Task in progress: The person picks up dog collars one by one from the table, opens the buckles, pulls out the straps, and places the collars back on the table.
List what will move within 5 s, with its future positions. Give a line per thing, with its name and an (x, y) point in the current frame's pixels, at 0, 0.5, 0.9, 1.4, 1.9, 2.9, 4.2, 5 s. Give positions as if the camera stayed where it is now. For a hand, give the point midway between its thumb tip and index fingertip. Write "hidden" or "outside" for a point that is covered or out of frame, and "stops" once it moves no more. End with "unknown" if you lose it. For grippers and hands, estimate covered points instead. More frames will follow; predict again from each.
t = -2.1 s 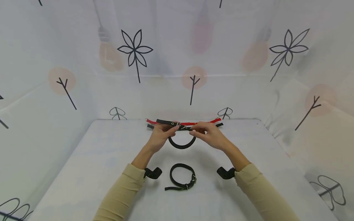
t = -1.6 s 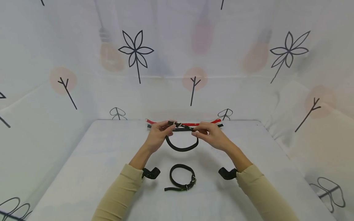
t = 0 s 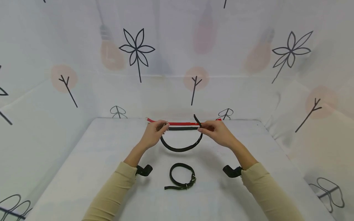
black dog collar: (181, 150) (183, 141) (186, 130) (188, 131) (187, 131) (187, 134) stops
dark green dog collar: (182, 176) (182, 176) (182, 176) (182, 176) (182, 176) (182, 176) (181, 175) (185, 153)
left hand: (174, 125) (158, 124) (150, 125) (151, 127) (151, 131) (155, 131) (180, 164) (182, 152)
right hand: (204, 131) (217, 126) (221, 125) (222, 125) (220, 130) (231, 136) (194, 169) (197, 154)

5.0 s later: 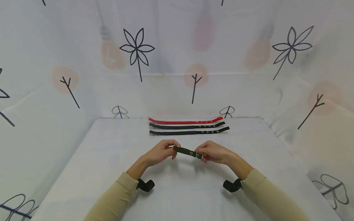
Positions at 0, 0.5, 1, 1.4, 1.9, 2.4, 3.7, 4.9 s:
dark green dog collar: (188, 152) (184, 138) (185, 138) (186, 139) (187, 142) (185, 141) (179, 142) (180, 141)
left hand: (184, 151) (179, 137) (180, 137) (183, 140) (184, 142) (187, 137) stops
right hand: (200, 153) (200, 138) (199, 139) (200, 140) (199, 135) (196, 136) (194, 135) (197, 133)

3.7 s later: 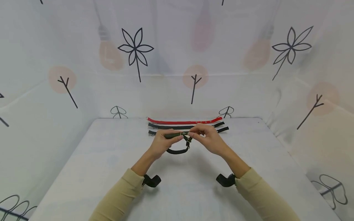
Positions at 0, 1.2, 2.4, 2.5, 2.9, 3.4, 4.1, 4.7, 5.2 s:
left hand: (187, 136) (186, 137) (191, 139) (192, 140) (192, 142) (186, 133) (189, 135) (181, 125) (181, 125)
right hand: (194, 136) (196, 134) (195, 126) (195, 127) (192, 131) (195, 125) (190, 132) (196, 139) (197, 137)

